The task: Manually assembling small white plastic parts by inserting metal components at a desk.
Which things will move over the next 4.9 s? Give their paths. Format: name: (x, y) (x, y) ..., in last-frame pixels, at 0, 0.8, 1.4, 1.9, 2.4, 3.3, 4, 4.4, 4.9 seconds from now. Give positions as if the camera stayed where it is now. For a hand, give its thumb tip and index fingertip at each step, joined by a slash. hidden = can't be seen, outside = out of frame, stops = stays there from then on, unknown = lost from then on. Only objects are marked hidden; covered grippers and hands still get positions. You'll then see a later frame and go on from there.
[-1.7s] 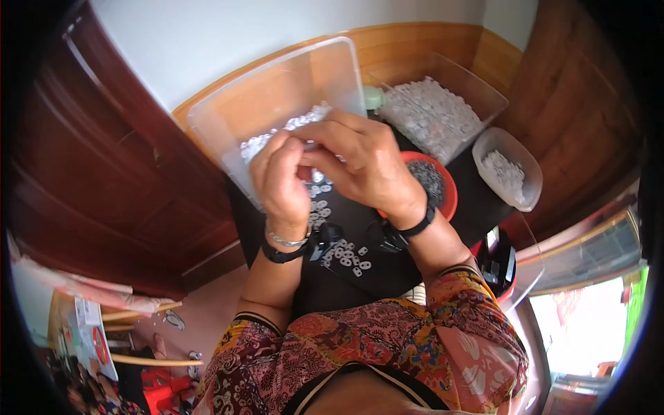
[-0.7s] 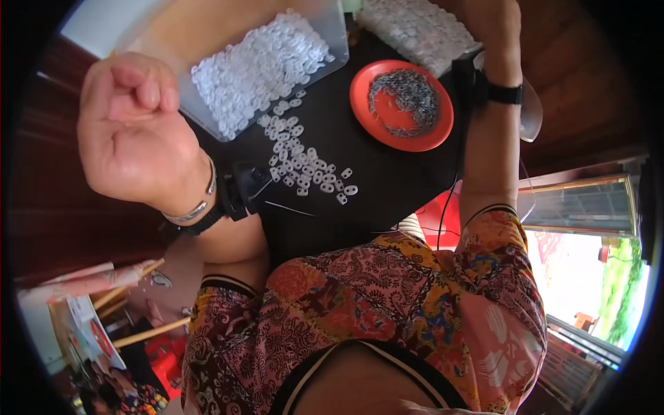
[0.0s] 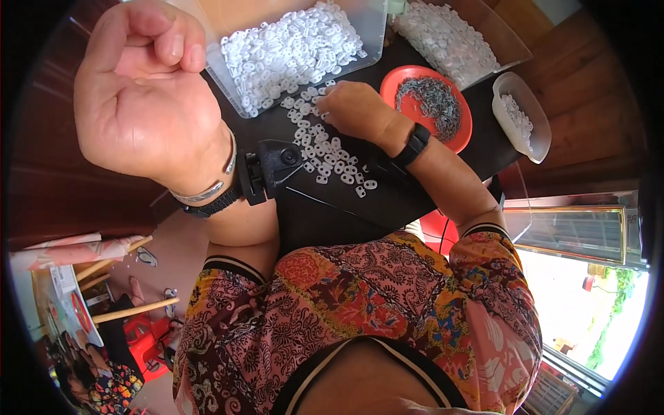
white plastic two-hole insert: hidden hidden hidden hidden (420, 49) (387, 9) (395, 24) (404, 29) (402, 28)
right hand: (332, 113)/(331, 111) (320, 122)/(322, 121) (326, 132)/(324, 125) (384, 65)/(379, 57) (433, 57)/(432, 45) (415, 102)/(417, 99) (423, 56)/(416, 54) (445, 20)/(433, 31) (434, 6)/(413, 20)

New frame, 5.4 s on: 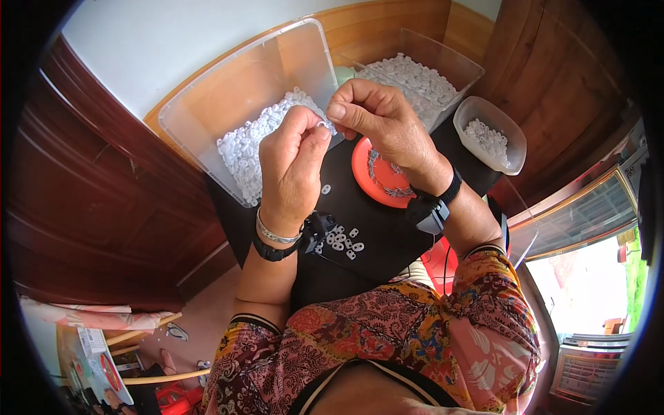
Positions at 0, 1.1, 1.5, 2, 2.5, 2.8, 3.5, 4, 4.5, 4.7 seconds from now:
white plastic two-hole insert: (324, 126) (308, 118) hidden hidden hidden hidden (263, 108) (259, 115) (263, 117) (271, 118)
white oval plastic shell: hidden hidden hidden hidden hidden (302, 174) (287, 80) (282, 90) (276, 105) (277, 101)
left hand: (322, 131)/(319, 137) (307, 120)/(309, 133) (292, 123)/(297, 132) (190, 125)/(213, 115) (168, 132)/(174, 138) (187, 126)/(207, 115) (260, 110)/(269, 120) (258, 115)/(267, 124) (254, 117)/(269, 124) (265, 120)/(279, 123)
right hand: (332, 107)/(332, 118) (343, 90)/(329, 93) (338, 106)/(328, 104) (331, 203)/(328, 200) (315, 209)/(319, 204) (307, 176)/(306, 174) (304, 79)/(294, 72) (298, 83)/(283, 78) (289, 102)/(273, 98) (286, 98)/(272, 89)

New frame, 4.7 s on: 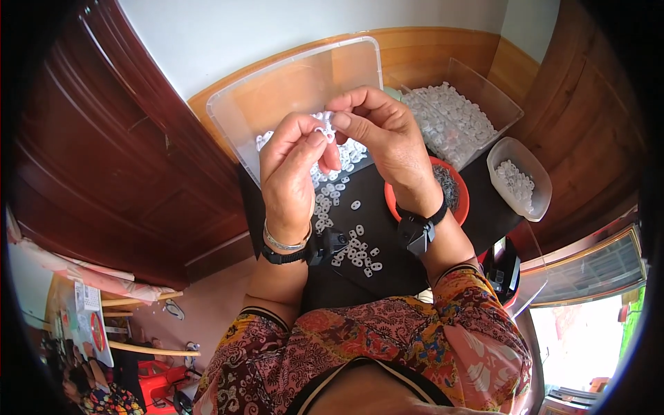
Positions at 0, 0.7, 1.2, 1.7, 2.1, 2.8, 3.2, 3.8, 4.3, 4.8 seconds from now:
white plastic two-hole insert: (322, 133) (325, 127) (327, 129) (326, 129) (325, 128) (325, 129) (324, 129) (325, 130) (353, 188) hidden
white oval plastic shell: (329, 119) (338, 110) (338, 112) (336, 114) (337, 111) (334, 113) (332, 117) (329, 120) (356, 180) (380, 266)
left hand: (316, 134)/(328, 139) (324, 127)/(327, 137) (327, 132)/(328, 139) (326, 132)/(325, 139) (323, 133)/(323, 140) (324, 132)/(323, 141) (323, 132)/(325, 144) (322, 132)/(326, 141) (350, 188)/(355, 198) (377, 264)/(374, 276)
right hand: (337, 118)/(326, 108) (349, 111)/(340, 102) (349, 112)/(339, 104) (348, 115)/(338, 106) (350, 107)/(337, 104) (348, 112)/(338, 105) (344, 116)/(337, 109) (334, 140)/(329, 117) (360, 205)/(358, 175) (386, 279)/(380, 263)

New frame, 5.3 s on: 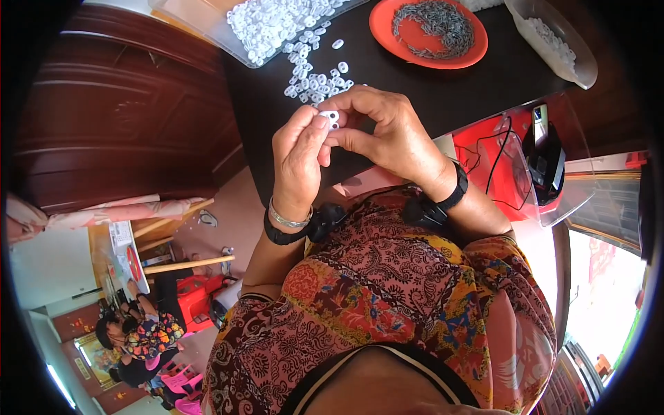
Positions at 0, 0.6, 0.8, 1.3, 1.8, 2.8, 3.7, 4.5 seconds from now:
white oval plastic shell: (329, 118) (322, 133) (322, 133) (307, 144) outside hidden hidden hidden
left hand: (318, 115)/(330, 132) (307, 130)/(320, 145) (305, 132)/(318, 145) (292, 138)/(301, 159) (262, 143)/(278, 156) (265, 153)/(278, 166) (289, 121)/(313, 119) (300, 119)/(319, 131)
right hand: (331, 139)/(322, 112) (323, 150)/(320, 125) (322, 150)/(318, 125) (308, 154)/(301, 139) outside (340, 66)/(335, 64) (311, 86)/(308, 84) (324, 128)/(319, 123)

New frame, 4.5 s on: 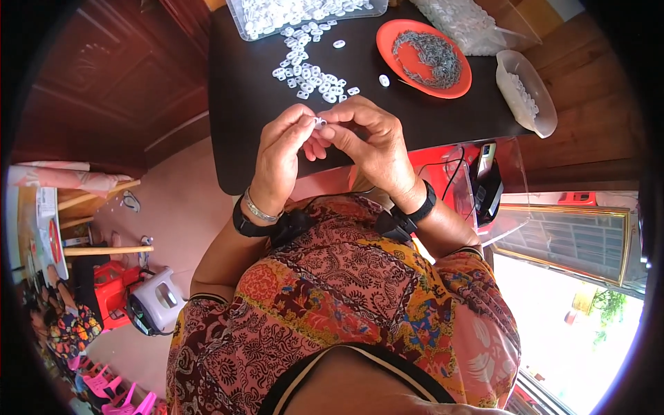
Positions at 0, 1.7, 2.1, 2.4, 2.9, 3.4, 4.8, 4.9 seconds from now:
white plastic two-hole insert: (319, 122) (313, 137) (304, 139) (312, 137) (326, 124) (330, 126) stops
small metal spring: hidden hidden hidden hidden hidden (342, 109) (329, 121) (329, 122)
left hand: (306, 115)/(320, 132) (311, 135)/(311, 150) (298, 135)/(302, 151) (306, 132)/(309, 150) (322, 119)/(325, 137) (328, 123)/(327, 139) (327, 131)/(321, 141) (326, 132)/(320, 141)
right hand: (327, 131)/(324, 124) (381, 66)/(382, 60) (401, 57)/(399, 54) (400, 54)/(398, 51) (405, 45)/(403, 42) (350, 104)/(343, 108) (337, 120)/(332, 122) (336, 122)/(331, 124)

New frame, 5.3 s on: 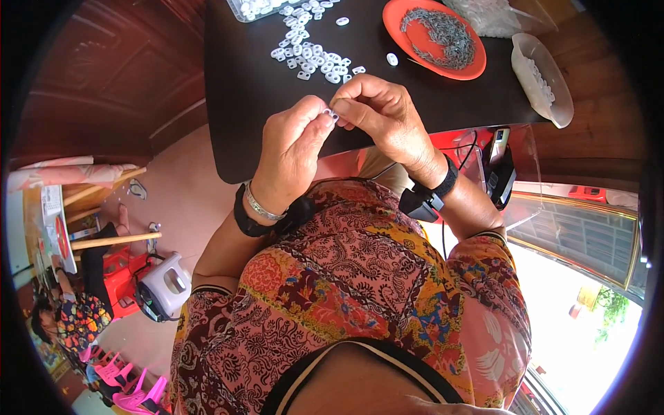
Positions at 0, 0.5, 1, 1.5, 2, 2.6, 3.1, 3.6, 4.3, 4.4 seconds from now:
white plastic two-hole insert: (331, 114) (321, 110) (302, 112) (308, 113) (313, 117) (331, 116) (330, 118) (332, 120) (334, 123) (335, 124)
small metal spring: (332, 107) (323, 102) (304, 101) (311, 104) (316, 107) (335, 106) (333, 109) (334, 114) hidden hidden
white oval plastic shell: (392, 59) (392, 59) (392, 59) (392, 59) (375, 80) (354, 93) (349, 96) (343, 106) (342, 112) (345, 114)
left hand: (330, 116)/(324, 127) (322, 110)/(318, 124) (299, 110)/(302, 126) (306, 111)/(308, 128) (310, 114)/(312, 132) (329, 114)/(329, 129) (326, 118)/(324, 132) (328, 122)/(324, 134) (330, 121)/(330, 136) (332, 123)/(335, 135)
right hand: (339, 108)/(337, 113) (336, 103)/(328, 99) (394, 66)/(386, 59) (400, 80)/(394, 71) (381, 82)/(379, 73) (359, 91)/(346, 89) (354, 92)/(344, 89) (351, 105)/(343, 98) (342, 131)/(340, 110) (342, 136)/(340, 113)

